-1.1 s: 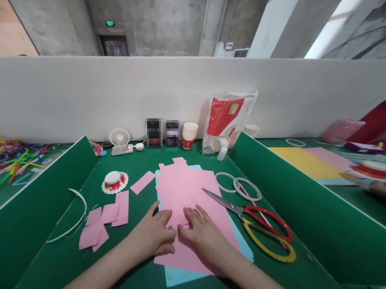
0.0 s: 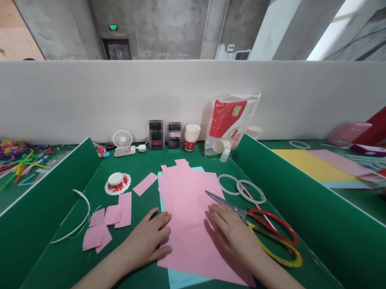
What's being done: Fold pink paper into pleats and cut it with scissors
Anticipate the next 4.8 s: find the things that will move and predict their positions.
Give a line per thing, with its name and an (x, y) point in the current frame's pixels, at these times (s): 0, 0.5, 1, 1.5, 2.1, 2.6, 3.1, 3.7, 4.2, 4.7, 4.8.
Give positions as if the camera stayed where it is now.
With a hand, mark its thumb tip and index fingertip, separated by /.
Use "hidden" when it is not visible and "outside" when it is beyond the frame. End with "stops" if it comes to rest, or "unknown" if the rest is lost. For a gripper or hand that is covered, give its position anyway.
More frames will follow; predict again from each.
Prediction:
small pink paper square: (186, 218) (179, 220) (179, 242) (174, 239) (178, 247) (179, 247) (173, 232) (179, 244) (182, 227) (175, 233) (177, 233)
left hand: (170, 248)/(167, 241) (170, 223)/(174, 230) (173, 233)/(176, 240) (168, 221)/(168, 228) (165, 235)/(168, 239) (179, 234)/(181, 238) (165, 220)/(167, 227) (167, 232)/(167, 236) (172, 217)/(170, 209) (174, 222)/(169, 229) (174, 220)/(173, 233)
right hand: (213, 222)/(203, 214) (184, 225)/(180, 230) (187, 238)/(183, 241) (193, 217)/(190, 220) (193, 233)/(190, 235) (188, 237)/(185, 240) (194, 217)/(192, 218) (189, 226)/(189, 234) (192, 214)/(186, 212) (186, 232)/(184, 238) (183, 224)/(188, 232)

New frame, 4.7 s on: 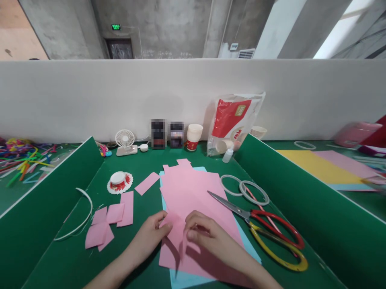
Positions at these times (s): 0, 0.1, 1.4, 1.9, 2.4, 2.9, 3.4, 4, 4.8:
small pink paper square: (177, 233) (179, 233) (181, 231) (181, 227) (181, 227) (181, 224) (180, 225) stops
left hand: (176, 222)/(171, 229) (176, 220)/(175, 233) (174, 221)/(181, 219) (173, 217)/(179, 217) (174, 219)/(180, 219) (174, 216)/(178, 217) (173, 219)/(177, 222) (173, 218)/(175, 223) (172, 221)/(180, 227)
right hand: (188, 232)/(187, 238) (185, 224)/(190, 232) (186, 219)/(184, 222) (187, 215)/(185, 220) (188, 216)/(185, 222) (189, 215)/(186, 219) (190, 217)/(185, 222) (191, 219)/(184, 225) (187, 219)/(181, 226)

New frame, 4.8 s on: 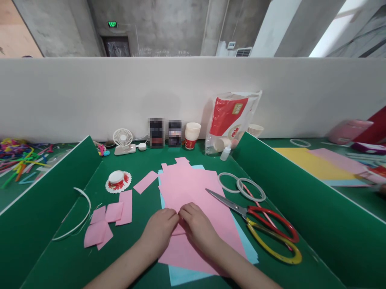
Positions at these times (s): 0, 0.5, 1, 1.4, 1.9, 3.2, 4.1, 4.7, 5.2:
left hand: (171, 219)/(179, 225) (172, 230)/(176, 233) (175, 245)/(177, 242) (178, 260)/(177, 244) (178, 273)/(175, 242) (177, 267)/(170, 248) (179, 281)/(176, 243) (176, 278)/(174, 245) (176, 230)/(177, 231)
right hand: (185, 216)/(179, 224) (190, 236)/(179, 230) (192, 239)/(180, 234) (188, 239)/(180, 236) (187, 242)/(176, 234) (199, 237)/(188, 238) (193, 244)/(179, 236) (195, 244)/(181, 236) (186, 231)/(180, 229)

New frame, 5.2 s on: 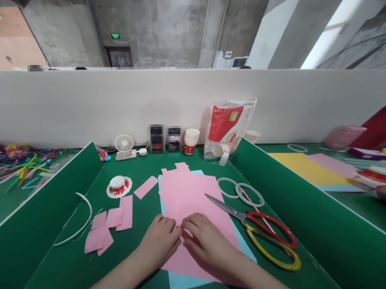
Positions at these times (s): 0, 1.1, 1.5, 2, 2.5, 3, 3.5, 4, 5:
small pink paper square: (180, 230) (172, 241) (173, 240) (187, 232) (174, 248) (171, 235) (172, 231) (170, 235) (172, 247)
left hand: (177, 236)/(178, 237) (166, 231)/(168, 240) (165, 227)/(165, 235) (163, 232)/(162, 235) (170, 239)/(171, 248) (165, 219)/(163, 227) (166, 217)/(158, 234) (167, 219)/(163, 235) (171, 232)/(172, 242)
right hand: (187, 236)/(181, 235) (179, 235)/(176, 242) (176, 228)/(172, 231) (187, 227)/(188, 232) (178, 242)/(177, 246) (176, 223)/(177, 230) (177, 219)/(182, 229) (176, 225)/(177, 237) (177, 228)/(174, 237)

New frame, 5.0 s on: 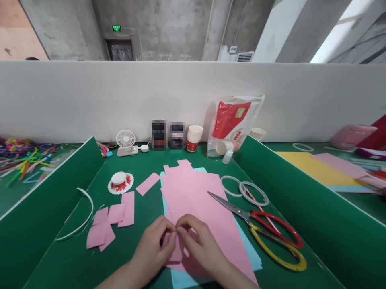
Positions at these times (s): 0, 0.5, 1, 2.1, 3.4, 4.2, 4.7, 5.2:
small pink paper square: (175, 245) (175, 241) (179, 230) (163, 221) (174, 245) (171, 224) (177, 226) (176, 227)
left hand: (173, 230)/(175, 240) (171, 231)/(174, 238) (167, 222)/(169, 224) (160, 207)/(158, 217) (172, 231)/(172, 243) (164, 211)/(174, 220) (175, 219)/(178, 221) (173, 222)/(169, 227)
right hand: (180, 226)/(177, 235) (179, 232)/(178, 240) (189, 224)/(189, 230) (173, 154)/(175, 151) (181, 235)/(177, 239) (178, 223)/(183, 232) (184, 218)/(186, 215) (183, 218)/(191, 227)

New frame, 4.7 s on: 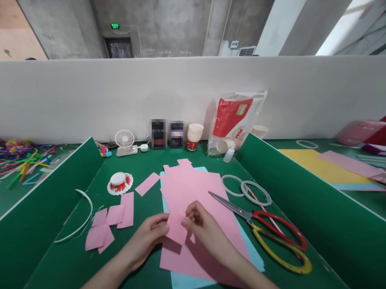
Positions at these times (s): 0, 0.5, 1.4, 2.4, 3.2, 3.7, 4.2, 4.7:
small pink paper square: (176, 228) (176, 230) (170, 227) (170, 228) (176, 219) (170, 210) (166, 212) (172, 216)
left hand: (174, 222)/(178, 223) (172, 224)/(168, 229) (167, 211)/(172, 212) (174, 225)/(175, 225) (166, 211)/(163, 218) (174, 228)/(174, 212) (161, 208)/(165, 208) (157, 206)/(164, 200)
right hand: (183, 219)/(186, 216) (183, 220)/(191, 229) (181, 219)/(193, 228) (175, 250)/(171, 206) (188, 207)/(182, 214) (182, 228)/(170, 210) (180, 225)/(181, 200) (187, 216)/(182, 206)

